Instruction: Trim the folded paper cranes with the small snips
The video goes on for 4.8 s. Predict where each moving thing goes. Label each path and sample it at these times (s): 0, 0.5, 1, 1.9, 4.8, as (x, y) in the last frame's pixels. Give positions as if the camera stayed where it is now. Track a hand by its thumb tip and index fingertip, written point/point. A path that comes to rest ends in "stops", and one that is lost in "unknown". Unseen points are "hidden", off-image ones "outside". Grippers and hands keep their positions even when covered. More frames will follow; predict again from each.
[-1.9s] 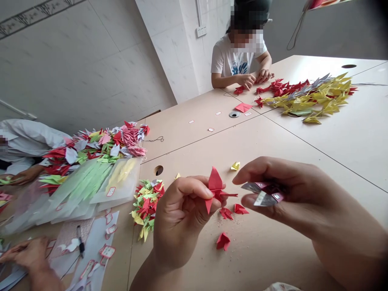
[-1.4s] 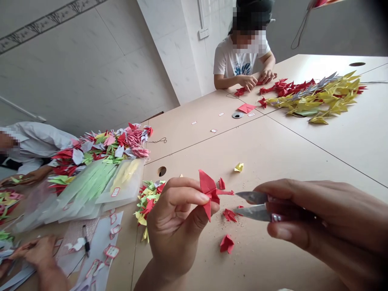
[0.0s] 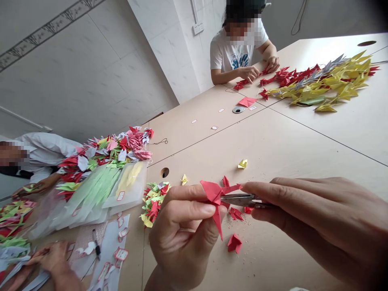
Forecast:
small metal snips: (249, 200) (249, 204) (251, 205) (251, 210) (243, 212)
left hand: (226, 206)/(212, 214) (212, 201)/(212, 202) (220, 204)/(210, 210) (210, 212)/(211, 214) (213, 221)/(207, 217)
right hand: (265, 213)/(234, 197) (250, 212)/(229, 210) (255, 219)/(239, 211) (252, 229)/(236, 216) (233, 234)/(224, 234)

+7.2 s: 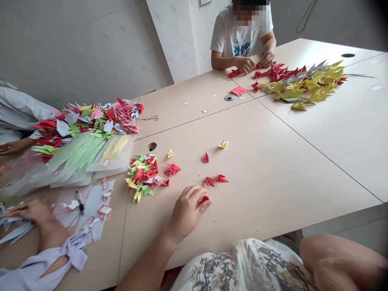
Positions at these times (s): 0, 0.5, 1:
red paper crane: (204, 200) (205, 194) (201, 158)
left hand: (210, 199)/(209, 193) (210, 187)/(204, 193) (204, 154)/(193, 145)

